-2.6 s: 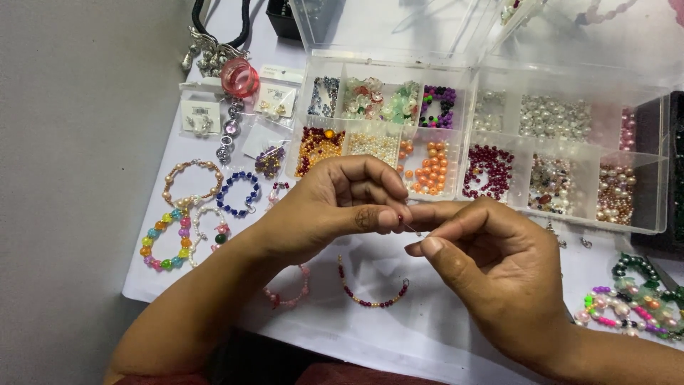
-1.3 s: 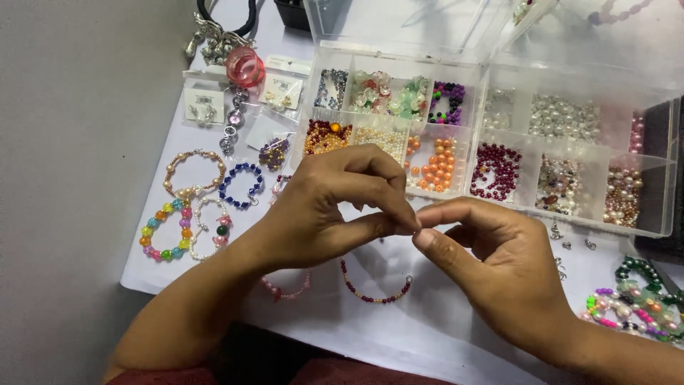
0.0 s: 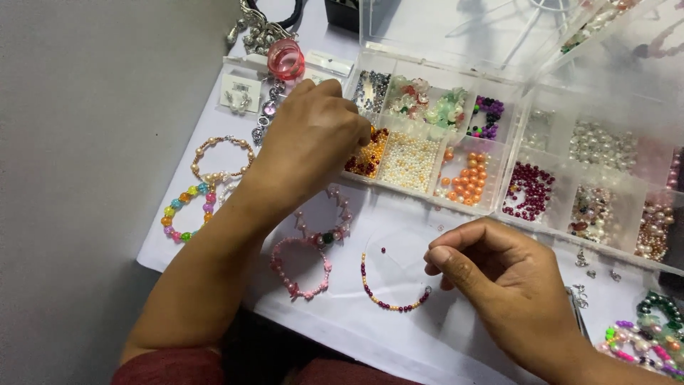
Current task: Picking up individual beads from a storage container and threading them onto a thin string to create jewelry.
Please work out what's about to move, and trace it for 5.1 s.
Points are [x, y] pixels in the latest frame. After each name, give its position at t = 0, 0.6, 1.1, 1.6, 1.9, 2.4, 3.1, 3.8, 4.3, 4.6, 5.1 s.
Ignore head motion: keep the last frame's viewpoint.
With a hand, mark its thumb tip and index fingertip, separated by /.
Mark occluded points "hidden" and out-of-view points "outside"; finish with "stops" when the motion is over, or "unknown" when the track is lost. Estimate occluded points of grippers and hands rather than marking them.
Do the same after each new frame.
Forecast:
small dark red bead: hidden hidden hidden [402, 204] [422, 230] [426, 235] [433, 238] [428, 243] [417, 239] [412, 237] [417, 234]
left hand: [350, 137]/[358, 143] [336, 125]/[341, 135] [342, 127]/[343, 135] [401, 200]/[404, 202] [425, 234]/[429, 230] [428, 239]/[432, 237] [432, 237]/[436, 236] [421, 238]/[426, 243] [411, 239]/[414, 244] [397, 204]/[403, 207] [370, 125]/[370, 135]
right hand: [434, 254]/[433, 257] [433, 255]/[432, 259] [433, 257]/[432, 258] [449, 246]/[451, 253] [446, 251]/[449, 252] [449, 258]/[451, 267] [437, 257]/[438, 258] [433, 253]/[430, 242] [424, 253]/[422, 257] [432, 252]/[431, 250] [432, 259]/[432, 264]

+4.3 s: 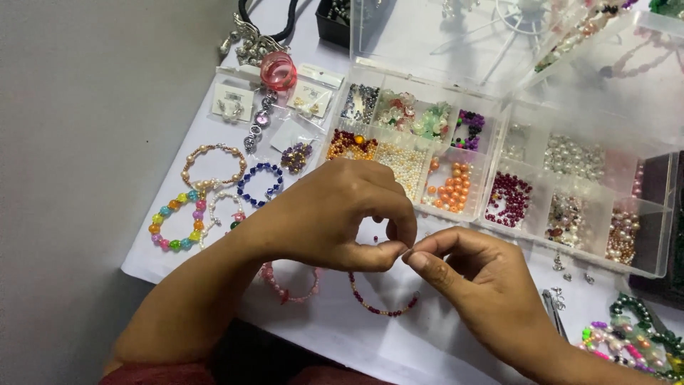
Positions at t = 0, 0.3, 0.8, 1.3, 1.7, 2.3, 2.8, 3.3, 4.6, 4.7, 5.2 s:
small dark red bead: [405, 244] [395, 243] [396, 230] stops
left hand: [401, 243]/[404, 248] [387, 210]/[394, 213] [360, 135]/[360, 144] [339, 154]/[350, 157] [360, 148]/[363, 159] [414, 229]/[417, 220] [424, 241]/[416, 216] [426, 243]/[418, 218] [433, 234]/[431, 229] [432, 230]/[429, 226] [379, 151]/[380, 144]
right hand: [413, 258]/[411, 262] [420, 257]/[419, 256] [420, 265]/[420, 269] [414, 278]/[414, 282] [416, 270]/[416, 275] [453, 252]/[450, 254] [451, 258]/[450, 262] [446, 257]/[444, 262] [428, 251]/[424, 251] [424, 252]/[421, 252] [429, 247]/[426, 253]

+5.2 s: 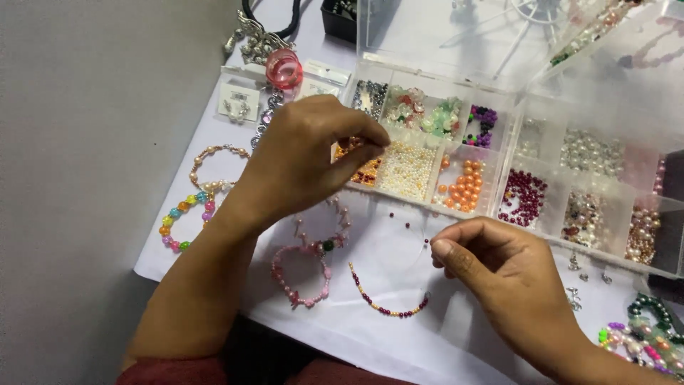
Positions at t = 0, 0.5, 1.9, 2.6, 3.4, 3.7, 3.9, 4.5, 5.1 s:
small gold bead: hidden hidden [425, 217] [425, 221] [426, 225] [426, 225] [428, 228] [436, 234] [421, 221]
left hand: [384, 150]/[384, 143] [353, 147]/[363, 158] [428, 219]/[437, 211] [430, 224]/[439, 216] [431, 226]/[439, 221] [432, 226]/[440, 220] [432, 229]/[441, 224] [445, 232]/[447, 227] [448, 217]/[443, 221]
right hand: [435, 247]/[433, 252] [431, 253]/[431, 256] [458, 245]/[455, 247] [462, 249]/[461, 254] [458, 250]/[460, 254] [458, 251]/[460, 257] [456, 251]/[457, 254] [455, 245]/[452, 247] [442, 243]/[441, 240]

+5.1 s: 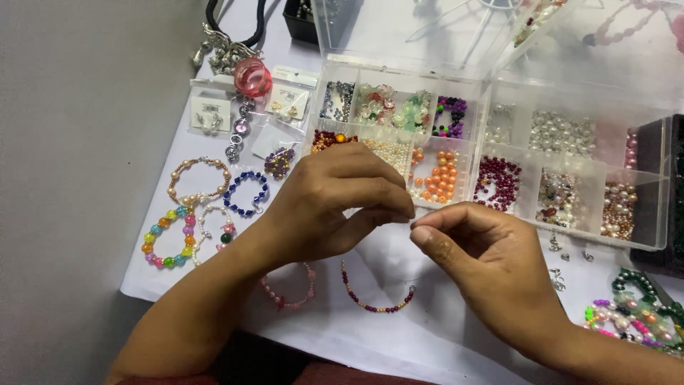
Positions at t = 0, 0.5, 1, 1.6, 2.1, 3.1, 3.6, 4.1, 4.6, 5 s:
small gold bead: [396, 215] [383, 206] [383, 206] [383, 206] hidden hidden hidden hidden hidden hidden
small gold bead: hidden hidden hidden hidden [410, 205] [413, 222] [414, 225] [421, 230] hidden hidden
left hand: [412, 209]/[408, 213] [344, 144]/[347, 140] [324, 147]/[328, 153] [338, 142]/[335, 144] [401, 205]/[408, 196] [411, 231]/[396, 198] [412, 233]/[401, 202] [422, 235]/[419, 214] [414, 201]/[409, 206] [405, 200]/[403, 206]
right hand: [417, 235]/[417, 233] [409, 248]/[412, 248] [405, 252]/[407, 253] [408, 245]/[409, 246] [422, 238]/[424, 237] [443, 243]/[447, 254] [438, 243]/[440, 252] [428, 242]/[426, 246] [430, 225]/[422, 214] [430, 230]/[417, 216]

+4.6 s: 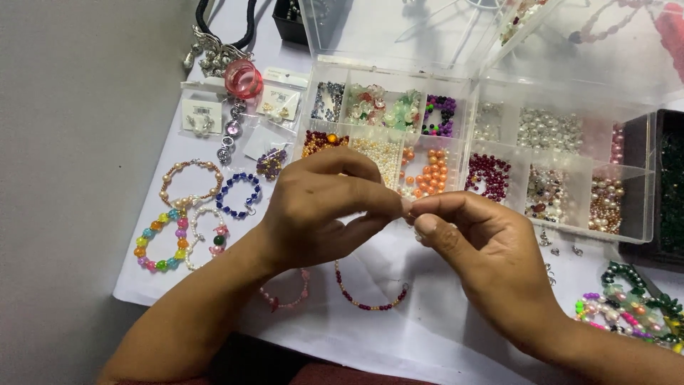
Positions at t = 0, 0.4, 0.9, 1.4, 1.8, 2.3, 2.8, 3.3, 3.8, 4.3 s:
left hand: [402, 200]/[397, 204] [393, 198]/[391, 204] [370, 170]/[363, 168] [324, 142]/[331, 158] [314, 154]/[319, 158] [321, 146]/[318, 151] [322, 150]/[324, 145] [330, 130]/[321, 135] [394, 205]/[401, 199] [398, 215]/[406, 206]
right hand: [420, 223]/[412, 212] [420, 228]/[407, 214] [416, 228]/[415, 230] [414, 232]/[414, 236] [408, 236]/[409, 239] [405, 238]/[408, 242] [409, 231]/[410, 237] [418, 219]/[417, 217] [427, 227]/[429, 235] [421, 231]/[422, 235]

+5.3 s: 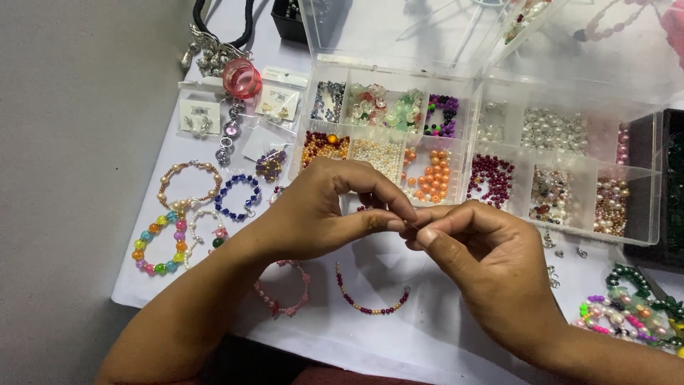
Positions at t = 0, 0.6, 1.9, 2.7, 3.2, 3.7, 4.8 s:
left hand: [404, 228]/[413, 216] [407, 233]/[414, 218] [419, 251]/[412, 235] [399, 253]/[413, 251] [413, 243]/[393, 219] [406, 262]/[407, 260] [411, 256]/[417, 257]
right hand: [422, 235]/[424, 241] [422, 236]/[420, 241] [429, 250]/[424, 231] unknown

